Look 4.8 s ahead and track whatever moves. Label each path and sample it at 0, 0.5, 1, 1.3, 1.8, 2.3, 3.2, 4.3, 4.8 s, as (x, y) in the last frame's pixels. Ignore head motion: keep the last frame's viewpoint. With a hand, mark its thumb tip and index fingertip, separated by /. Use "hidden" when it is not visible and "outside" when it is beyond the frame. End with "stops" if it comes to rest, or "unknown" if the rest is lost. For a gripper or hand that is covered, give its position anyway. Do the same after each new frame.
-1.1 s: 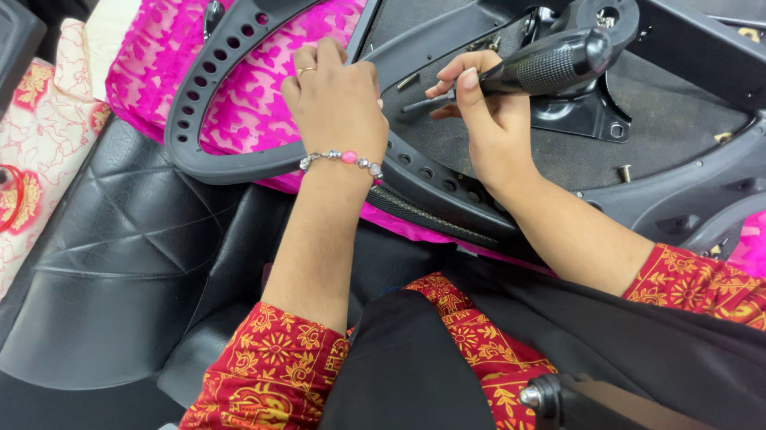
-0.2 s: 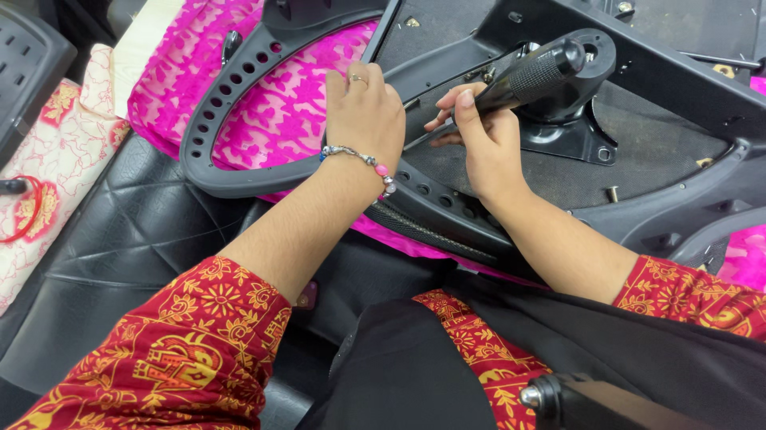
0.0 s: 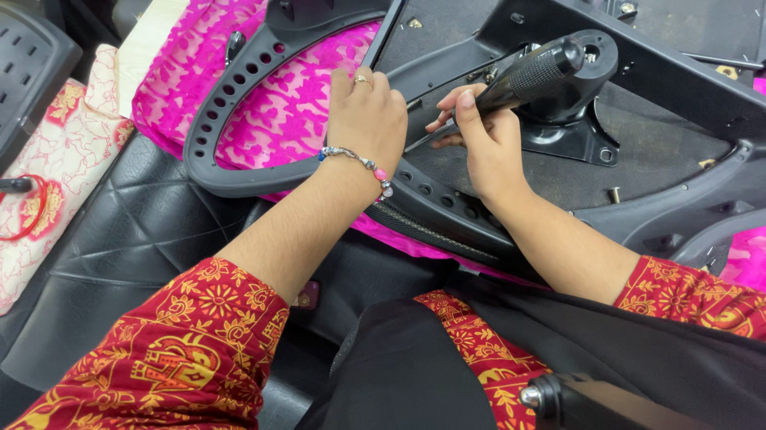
black-handled screwdriver: (509, 86) (507, 86) (615, 112) (711, 121) (695, 128) (684, 127) (640, 128) (513, 57) (531, 64)
black perforated loop armrest: (461, 215) (461, 215) (461, 215) (461, 215) (461, 215) (461, 215) (518, 230) (508, 225) (484, 208)
left hand: (388, 113)/(380, 106) (389, 108)/(377, 111) (476, 54)/(458, 86) (557, 15)/(534, 41) (655, 25)/(624, 38) (633, 36)/(626, 31) (408, 138)/(368, 127) (363, 74)/(378, 96) (346, 41)/(368, 61)
right hand: (467, 93)/(444, 108) (467, 94)/(445, 110) (551, 107)/(528, 114) (658, 103)/(615, 110) (630, 115)/(592, 121) (623, 116)/(589, 123) (590, 116)/(567, 121) (479, 70)/(483, 64) (501, 72)/(514, 54)

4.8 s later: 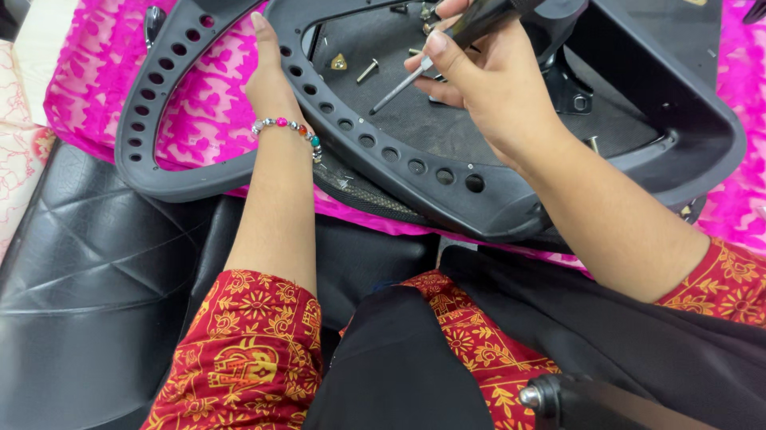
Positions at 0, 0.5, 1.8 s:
black-handled screwdriver: (467, 26) (452, 32) (455, 29)
left hand: (254, 16)/(289, 35) (314, 78)/(306, 70) (335, 102)/(322, 83)
right hand: (435, 41)/(447, 15) (421, 33)/(436, 23) (426, 31)/(440, 23)

